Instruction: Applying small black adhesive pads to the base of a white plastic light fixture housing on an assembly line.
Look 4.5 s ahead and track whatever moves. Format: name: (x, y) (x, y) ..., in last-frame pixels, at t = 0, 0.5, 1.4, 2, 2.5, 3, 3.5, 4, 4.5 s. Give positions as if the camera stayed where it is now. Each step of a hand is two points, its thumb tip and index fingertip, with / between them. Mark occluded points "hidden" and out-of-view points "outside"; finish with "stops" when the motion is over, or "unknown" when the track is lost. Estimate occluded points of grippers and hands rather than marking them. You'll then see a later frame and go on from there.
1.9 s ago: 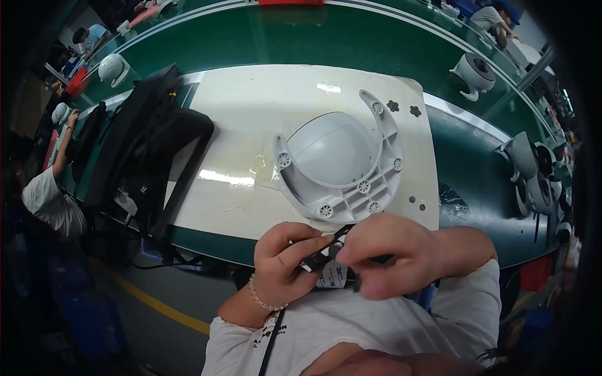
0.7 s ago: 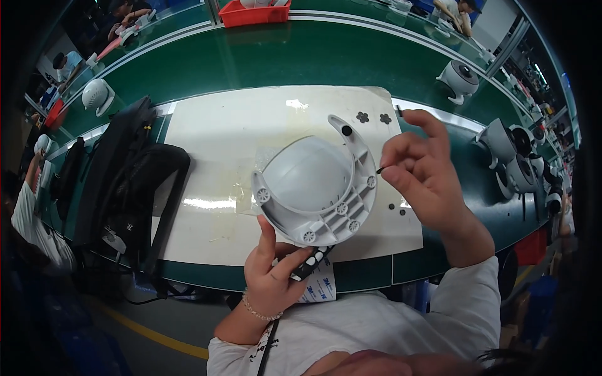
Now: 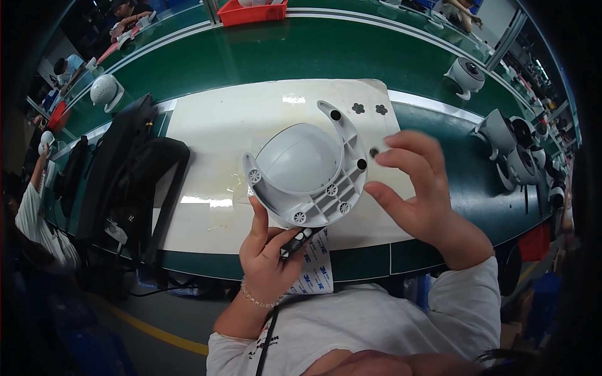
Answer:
sheet of black adhesive pads with 3M backing: (306, 252) (307, 249) (311, 263) (311, 274) (311, 257) (313, 253) (313, 252) stops
left hand: (296, 241)/(294, 229) (298, 240)/(298, 226) (300, 263)/(299, 248) (309, 266)/(299, 256) (312, 247)/(301, 239) (317, 240)/(304, 232) stops
right hand: (381, 178)/(381, 156) (345, 199)/(348, 187) (334, 274)/(327, 273) (334, 265)/(336, 275) (364, 212)/(383, 180) (355, 233)/(344, 234) (327, 215)/(305, 176) (324, 216)/(300, 162) (338, 230)/(322, 210)

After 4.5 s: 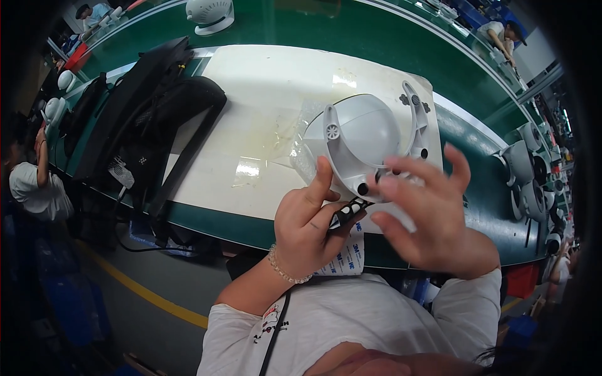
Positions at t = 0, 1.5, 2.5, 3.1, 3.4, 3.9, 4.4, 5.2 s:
white plastic fixture housing with curved base: (365, 141) (348, 149) (367, 140) (439, 49) (526, 105) stops
white plastic fixture housing with curved base: (210, 12) (210, 12) (210, 12) (210, 12) (210, 12) (210, 12) (210, 12) (376, 49)
sheet of black adhesive pads with 3M backing: (347, 226) (348, 225) (341, 227) (289, 209) (279, 209) (278, 212) (287, 208) (285, 220)
left hand: (351, 214)/(342, 204) (351, 215)/(343, 207) (347, 217)/(332, 209) (277, 210)/(248, 175) (266, 202)/(240, 168) (260, 204)/(240, 175) (273, 206)/(262, 184) (273, 220)/(262, 203)
right hand: (386, 210)/(387, 184) (354, 139)/(346, 129) (416, 103)/(403, 107) (409, 61)/(411, 58) (505, 171)/(464, 206) unknown

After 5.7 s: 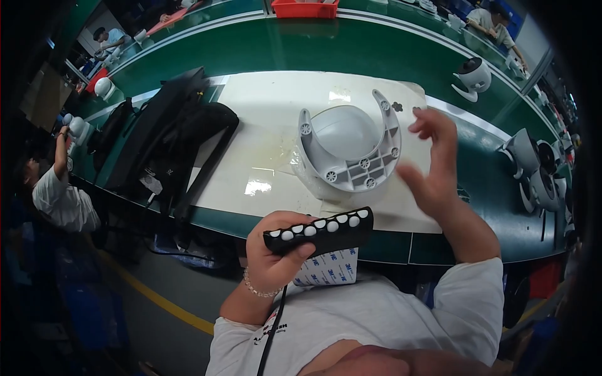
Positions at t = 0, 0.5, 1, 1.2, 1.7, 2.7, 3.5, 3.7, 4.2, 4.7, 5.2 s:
sheet of black adhesive pads with 3M backing: (323, 242) (332, 232) (333, 225) (332, 227) (335, 232) (347, 228) (339, 229) stops
left hand: (316, 246)/(307, 223) (325, 229)/(311, 223) (325, 224)/(309, 218) (325, 226)/(309, 217) (332, 229)/(324, 219) (339, 222)/(341, 209) (337, 215)/(333, 205) (338, 210)/(333, 202) (339, 207)/(332, 201) (341, 210)/(335, 201) (340, 210)/(338, 201)
right hand: (393, 175)/(411, 120) (373, 217)/(374, 188) (378, 213)/(381, 199) (377, 211)/(380, 198) (371, 219)/(370, 213) (398, 109)/(412, 50) (406, 161)/(411, 116) (406, 160)/(413, 120) (403, 184)/(413, 153) (375, 171)/(376, 166) (378, 180)/(378, 167)

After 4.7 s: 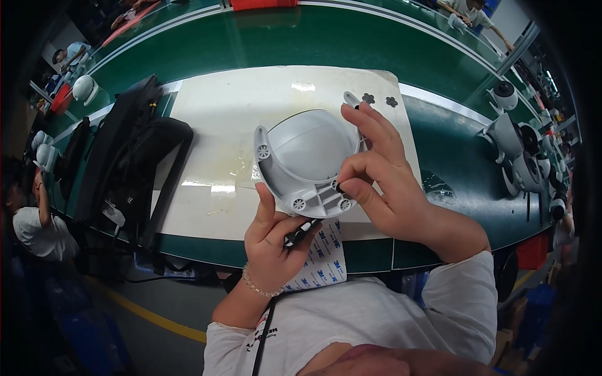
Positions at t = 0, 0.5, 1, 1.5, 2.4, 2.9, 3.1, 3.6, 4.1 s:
sheet of black adhesive pads with 3M backing: (314, 245) (315, 244) (317, 253) (319, 258) (316, 250) (319, 243) stops
left hand: (312, 225)/(304, 218) (311, 225)/(307, 217) (312, 245)/(306, 235) (308, 256)/(310, 241) (317, 246)/(301, 242) (321, 229)/(306, 224) stops
right hand: (346, 185)/(347, 179) (351, 194)/(350, 179) (345, 259)/(341, 240) (339, 271)/(334, 271) (362, 248)/(366, 230) (356, 211)/(355, 190) (349, 241)/(341, 243) (324, 208)/(309, 167) (333, 218)/(315, 215)

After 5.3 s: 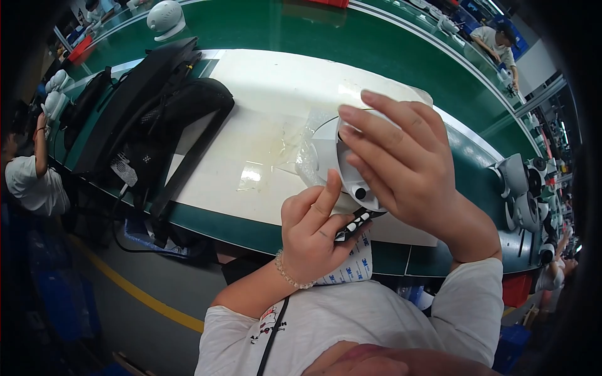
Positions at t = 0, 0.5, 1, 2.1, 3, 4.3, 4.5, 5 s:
white plastic fixture housing with curved base: (350, 155) (409, 122) (465, 64) (517, 119) stops
white vented fixture housing with curved base: (513, 176) (513, 176) (513, 176) (512, 184) (441, 144) (374, 154) stops
sheet of black adhesive pads with 3M backing: (355, 236) (356, 231) (347, 234) (347, 229) (361, 256) (351, 242) (353, 240) (352, 247)
left hand: (357, 221)/(345, 219) (354, 234)/(346, 223) (335, 242)/(335, 227) (339, 233)/(332, 221) (348, 265)/(350, 253) (347, 240)/(342, 232) (345, 240)/(342, 231) (354, 241)/(357, 230)
right hand: (365, 157)/(355, 132) (442, 109)/(423, 109) (422, 88)/(425, 84) (486, 195)/(490, 192) (496, 133)/(490, 118) (399, 238)/(401, 224) (402, 239)/(410, 229) (387, 265)/(399, 271)

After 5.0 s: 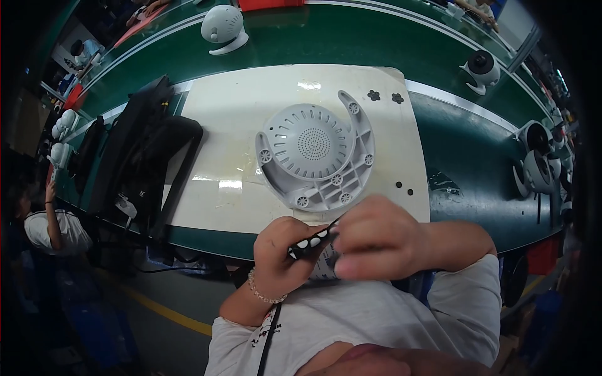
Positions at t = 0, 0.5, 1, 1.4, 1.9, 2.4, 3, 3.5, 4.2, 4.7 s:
left hand: (322, 241)/(319, 230) (305, 244)/(313, 228) (304, 238)/(309, 226) (304, 235)/(306, 221) (304, 229)/(304, 215) (306, 229)/(304, 214) (306, 228)/(306, 210) (307, 229)/(308, 211) (304, 232)/(301, 219) (315, 254)/(300, 246)

